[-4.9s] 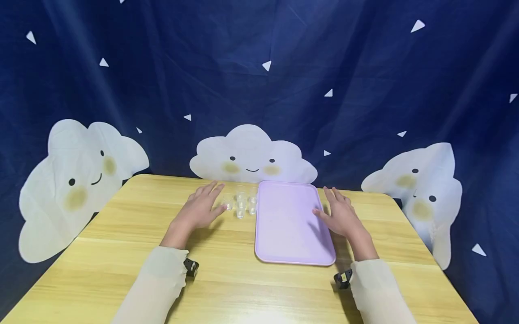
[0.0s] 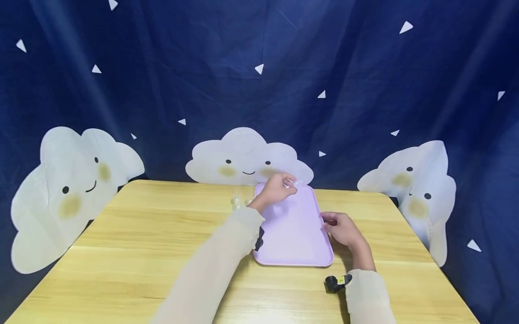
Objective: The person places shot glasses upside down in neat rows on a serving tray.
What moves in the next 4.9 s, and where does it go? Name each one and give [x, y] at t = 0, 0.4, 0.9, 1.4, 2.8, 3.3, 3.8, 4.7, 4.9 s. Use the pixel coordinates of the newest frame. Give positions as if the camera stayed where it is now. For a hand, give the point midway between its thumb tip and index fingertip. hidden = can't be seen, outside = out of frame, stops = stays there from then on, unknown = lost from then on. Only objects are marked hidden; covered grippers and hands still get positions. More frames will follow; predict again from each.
clear shot glass: [290, 185] [293, 191] [294, 194] [298, 199] [301, 203] stops
left hand: [295, 186] [298, 189] [297, 195] [300, 196] [303, 196] [292, 183] [271, 180] [233, 184] [230, 187]

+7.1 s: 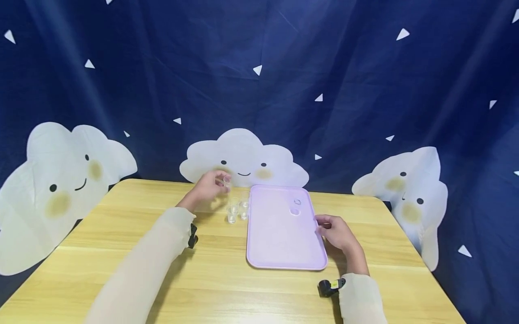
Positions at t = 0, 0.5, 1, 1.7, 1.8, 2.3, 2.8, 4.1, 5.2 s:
clear shot glass: [227, 184] [241, 176] [253, 179] [268, 191] [268, 191] [271, 194] [273, 197] [277, 202] [279, 206]
left hand: [228, 184] [241, 177] [258, 181] [273, 193] [274, 194] [275, 196] [277, 198] [280, 198] [281, 202]

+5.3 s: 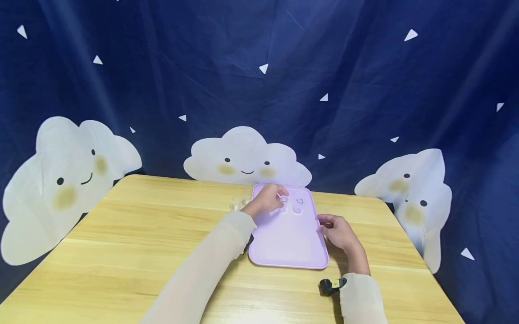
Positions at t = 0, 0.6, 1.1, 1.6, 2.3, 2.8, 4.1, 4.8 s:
left hand: [284, 201] [284, 198] [264, 189] [246, 192] [232, 206] [230, 210] [233, 215] [234, 216]

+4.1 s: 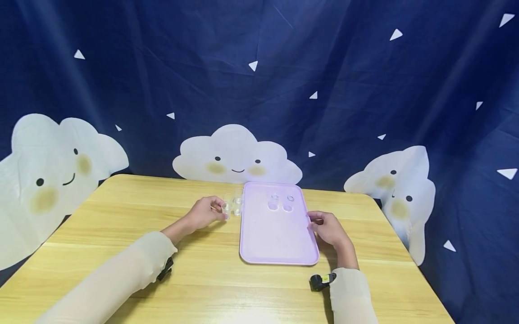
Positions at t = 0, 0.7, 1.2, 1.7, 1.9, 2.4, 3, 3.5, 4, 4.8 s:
clear shot glass: [225, 212] [225, 211] [225, 208] [225, 200] [227, 195] [237, 185] [245, 180] [248, 179] [251, 183] [251, 187]
left hand: [224, 214] [225, 215] [225, 211] [226, 202] [228, 197] [238, 186] [246, 183] [252, 179] [255, 183] [254, 185]

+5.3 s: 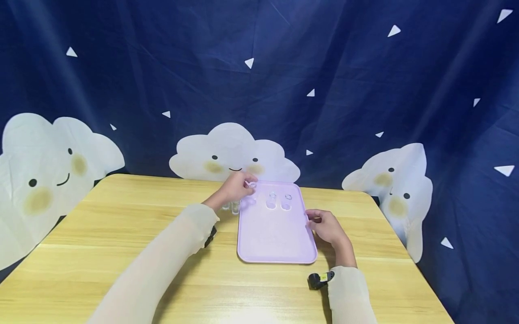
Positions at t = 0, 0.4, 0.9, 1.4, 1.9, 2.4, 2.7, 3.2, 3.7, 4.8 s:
clear shot glass: [251, 188] [254, 194] [256, 198] stops
left hand: [254, 186] [255, 192] [258, 196] [258, 195] [256, 192] [240, 187] [231, 187] [226, 195] [226, 198] [227, 201]

